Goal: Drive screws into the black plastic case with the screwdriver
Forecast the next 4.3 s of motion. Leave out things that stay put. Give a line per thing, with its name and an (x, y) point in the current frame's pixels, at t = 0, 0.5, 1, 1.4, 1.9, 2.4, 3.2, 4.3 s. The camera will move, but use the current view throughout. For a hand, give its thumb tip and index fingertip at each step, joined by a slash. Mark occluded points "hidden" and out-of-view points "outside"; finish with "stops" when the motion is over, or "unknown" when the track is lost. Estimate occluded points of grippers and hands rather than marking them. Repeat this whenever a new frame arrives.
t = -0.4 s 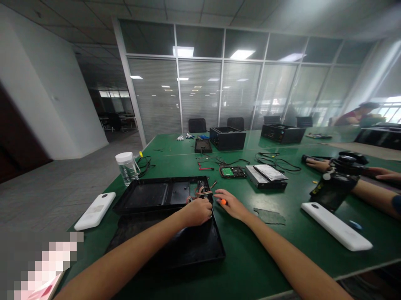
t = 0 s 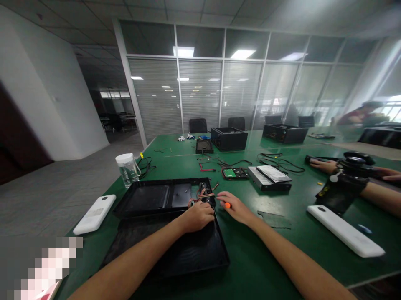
orange-handled screwdriver: (227, 205) (228, 203) (229, 202) (228, 203) (227, 194) (239, 198) (224, 202) (211, 198)
left hand: (212, 219)/(213, 222) (209, 209)/(211, 211) (207, 213)/(209, 212) (207, 213)/(211, 213) (209, 212)/(210, 214) (208, 215)/(210, 219) (207, 215)/(209, 210) (207, 215)/(208, 210)
right hand: (223, 205)/(216, 200) (226, 205)/(219, 202) (225, 205)/(220, 204) (226, 206)/(219, 202) (226, 198)/(225, 191) (246, 182)/(244, 185) (228, 195)/(229, 196) (205, 185)/(212, 186)

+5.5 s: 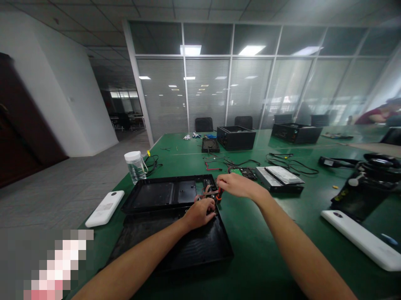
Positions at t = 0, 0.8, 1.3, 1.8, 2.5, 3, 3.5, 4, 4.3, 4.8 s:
orange-handled screwdriver: (219, 197) (232, 194) (261, 180) (248, 199) (223, 234) (244, 201) (240, 194) (228, 201) (223, 203) (234, 193)
black case half with gold connector: (175, 241) (175, 241) (175, 241) (179, 234) (183, 225) (179, 195) stops
black case half with ribbon cables: (171, 194) (171, 194) (171, 194) (168, 196) (175, 195) (173, 256) (166, 248) (168, 244) stops
left hand: (214, 215)/(215, 210) (213, 215)/(214, 212) (217, 223)/(218, 225) (209, 209)/(207, 209) (194, 220)/(193, 215) outside (183, 289)/(179, 274) (198, 222)/(200, 223) (198, 217)/(198, 219) (214, 214)/(214, 217)
right hand: (219, 181)/(222, 187) (240, 182)/(237, 189) (250, 185)/(252, 189) unknown

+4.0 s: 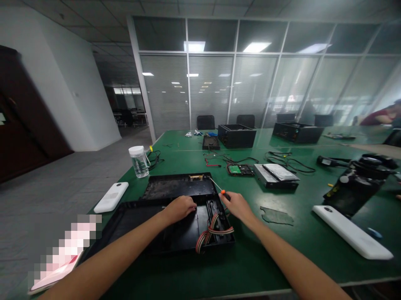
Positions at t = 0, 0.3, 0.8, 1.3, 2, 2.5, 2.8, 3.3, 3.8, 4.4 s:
orange-handled screwdriver: (223, 193) (219, 195) (229, 186) (231, 175) (226, 194) (218, 190) (212, 190) stops
left hand: (196, 210)/(197, 211) (195, 206)/(195, 208) (210, 204)/(210, 206) stops
right hand: (220, 195)/(224, 203) (218, 199)/(219, 203) (227, 189)/(228, 194) (236, 184)/(238, 181) (236, 185)/(235, 188) (222, 180)/(226, 182) (210, 175)/(217, 179) (210, 174)/(221, 180) (208, 177)/(216, 180) (210, 176)/(216, 181)

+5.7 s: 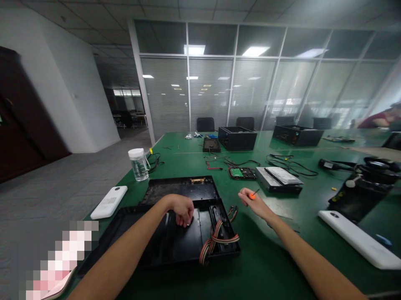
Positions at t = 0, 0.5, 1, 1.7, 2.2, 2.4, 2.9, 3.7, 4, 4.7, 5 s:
orange-handled screwdriver: (253, 196) (241, 272) (260, 289) (243, 221) (238, 197) (238, 197) (235, 198) (234, 186) (235, 174) (229, 199) (230, 199)
black case half with gold connector: (179, 189) (179, 189) (181, 190) (174, 226) (174, 232) stops
black case half with ribbon cables: (168, 236) (164, 238) (178, 242) (170, 191) stops
left hand: (189, 227)/(188, 224) (197, 215)/(193, 213) (180, 206)/(183, 204) (170, 265)/(173, 262) unknown
right hand: (239, 196)/(246, 200) (230, 256)/(229, 250) (253, 273)/(249, 266) (221, 204)/(213, 195) (235, 197)/(232, 192) (232, 196)/(229, 194) (229, 197)/(226, 197) (232, 191)/(234, 192) (241, 181)/(242, 179) (234, 190)/(235, 195) (235, 189)/(236, 195)

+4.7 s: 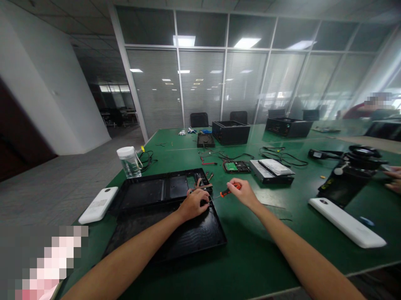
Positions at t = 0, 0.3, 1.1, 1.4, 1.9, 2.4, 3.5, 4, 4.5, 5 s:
orange-handled screwdriver: (224, 193) (225, 193) (224, 193) (218, 191) (212, 187) (212, 188) (212, 189) (243, 175) (237, 174) (239, 173)
left hand: (208, 205)/(209, 203) (208, 205)/(209, 202) (208, 205)/(209, 203) (208, 205)/(210, 202) (208, 205)/(209, 202) (208, 205)/(210, 200) (208, 205)/(210, 200) (207, 206)/(210, 203) (209, 205)/(212, 202) (210, 212)/(215, 212)
right hand: (228, 185)/(229, 190) (229, 184)/(230, 189) (228, 183)/(230, 190) (220, 177)/(225, 186) (210, 175)/(215, 176) (209, 175)/(215, 179) (211, 180)/(216, 181) (246, 171)/(244, 178) (248, 174)/(249, 181) (250, 173)/(251, 180)

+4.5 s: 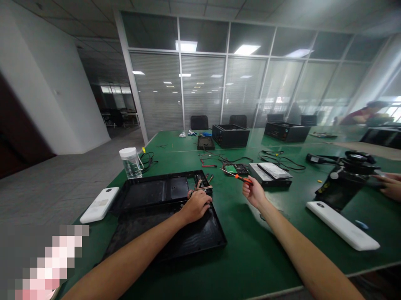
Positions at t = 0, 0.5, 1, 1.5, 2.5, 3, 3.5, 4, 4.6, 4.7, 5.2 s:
orange-handled screwdriver: (237, 177) (240, 175) (247, 171) (232, 286) hidden (243, 181) (226, 196) (219, 198) (218, 199) (217, 200) (225, 193)
black case half with gold connector: (169, 232) (169, 232) (169, 232) (167, 235) (177, 189) stops
black case half with ribbon cables: (163, 191) (163, 191) (163, 191) (164, 190) (166, 238) (162, 240) (162, 236) stops
left hand: (210, 206)/(213, 203) (211, 213)/(216, 213) (206, 204)/(209, 203) (177, 203)/(174, 202) (172, 284)/(176, 279) (169, 286)/(171, 272) (176, 204)/(174, 204) (181, 207)/(185, 208) (183, 205)/(185, 206) (187, 205)/(189, 205) (204, 202)/(202, 203)
right hand: (248, 177)/(250, 183) (250, 176)/(251, 183) (247, 177)/(246, 176) (236, 277)/(221, 254) (219, 198)/(218, 192) (238, 184)/(238, 188) (221, 198)/(227, 207) (217, 202)/(219, 208) (216, 203)/(217, 208) (217, 204)/(217, 207) (225, 197)/(223, 197)

